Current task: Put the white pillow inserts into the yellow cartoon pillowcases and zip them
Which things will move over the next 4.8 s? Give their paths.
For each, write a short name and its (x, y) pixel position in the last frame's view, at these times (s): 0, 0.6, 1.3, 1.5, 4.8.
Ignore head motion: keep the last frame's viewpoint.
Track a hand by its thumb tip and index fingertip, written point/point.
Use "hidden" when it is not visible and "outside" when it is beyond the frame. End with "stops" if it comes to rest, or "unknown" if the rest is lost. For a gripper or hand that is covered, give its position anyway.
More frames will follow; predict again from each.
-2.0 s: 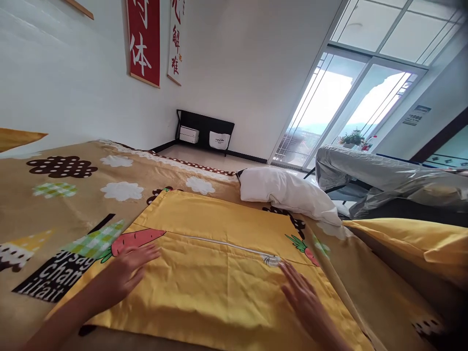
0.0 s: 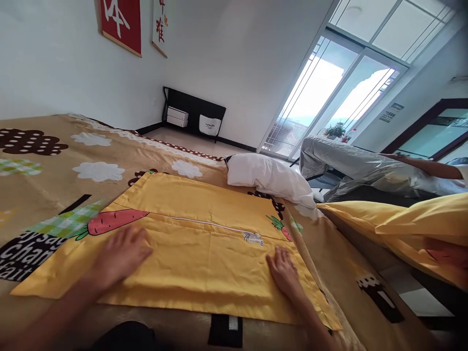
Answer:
yellow cartoon pillowcase: (201, 244) (201, 244) (200, 244) (198, 239) (157, 263)
white pillow insert: (269, 176) (269, 176) (269, 176) (269, 176) (313, 148)
right hand: (267, 257)/(272, 247) (244, 240)/(240, 230) (209, 239)/(202, 235) (213, 233)/(207, 228) unknown

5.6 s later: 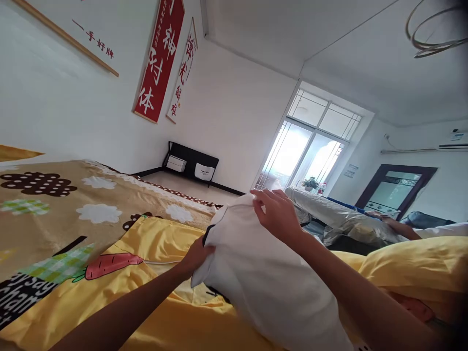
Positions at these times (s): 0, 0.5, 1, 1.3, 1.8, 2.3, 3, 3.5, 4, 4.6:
yellow cartoon pillowcase: (165, 273) (165, 273) (165, 273) (165, 273) (167, 295) (139, 304) (139, 301) (124, 292) (126, 284) (122, 301)
white pillow insert: (271, 273) (275, 285) (268, 272) (266, 275) (287, 275) (251, 285) (257, 283) (250, 282) (249, 280) (241, 288)
left hand: (215, 250)/(217, 239) (232, 242)/(235, 236) (224, 240)/(230, 235) (215, 255)/(222, 239) (182, 306)/(174, 315) (167, 278)/(167, 273) (146, 269)/(149, 270) (163, 252)/(151, 260) (162, 247)/(154, 250) (164, 261)/(160, 265)
right hand: (256, 199)/(250, 193) (232, 226)/(222, 211) (225, 252)/(230, 219) (237, 243)/(236, 243) (246, 223)/(248, 225) (183, 279)/(181, 261) (176, 257)/(180, 250) (163, 263)/(165, 255) (151, 257)/(152, 248) (194, 268)/(191, 257)

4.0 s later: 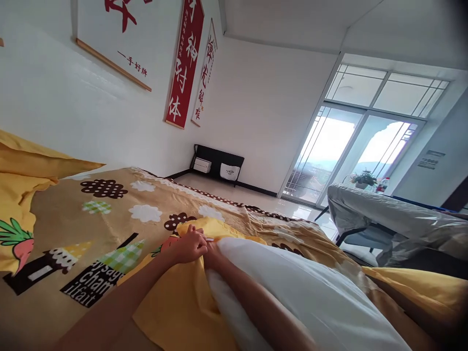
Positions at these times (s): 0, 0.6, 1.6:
yellow cartoon pillowcase: (179, 288) (175, 303) (182, 299)
white pillow insert: (300, 297) (292, 305) hidden
left hand: (203, 250)/(196, 253) (205, 264)/(201, 268) (222, 244)/(222, 245)
right hand: (191, 259)/(191, 250) (235, 274)/(230, 262) unknown

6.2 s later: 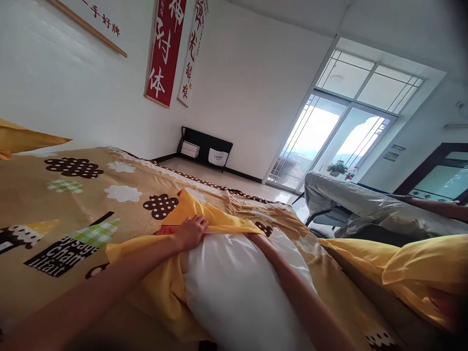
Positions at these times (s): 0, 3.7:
yellow cartoon pillowcase: (172, 263) (134, 244)
white pillow insert: (245, 288) (203, 256)
left hand: (205, 232)/(207, 229) (141, 214)/(133, 213)
right hand: (242, 228)/(237, 223) (238, 260)/(235, 265)

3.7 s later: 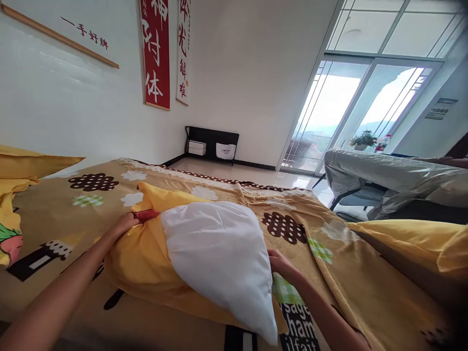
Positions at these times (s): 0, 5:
yellow cartoon pillowcase: (150, 249) (259, 195)
white pillow insert: (219, 253) (233, 192)
right hand: (255, 255)/(254, 260) (288, 235)/(299, 251)

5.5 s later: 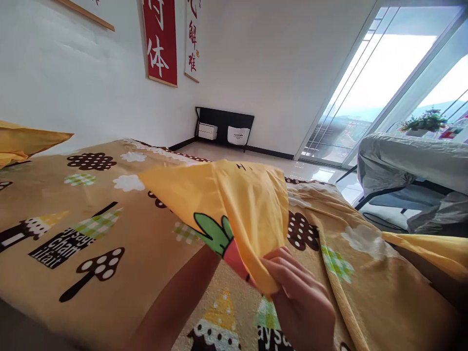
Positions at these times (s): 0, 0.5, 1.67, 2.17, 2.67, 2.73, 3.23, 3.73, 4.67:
yellow cartoon pillowcase: (234, 205) (214, 223) (208, 209) (199, 212) (216, 240) (218, 237) (228, 206) hidden (318, 324)
white pillow insert: (224, 230) (238, 277) (202, 261) (195, 296) (263, 327) (261, 323) (245, 244) (357, 301) (227, 279)
right hand: (260, 273)/(248, 272) (256, 265)/(250, 267) (395, 259)/(386, 245) (451, 239)/(435, 222) (283, 308)/(276, 286) (269, 310)/(265, 277) (310, 236)/(290, 220) unknown

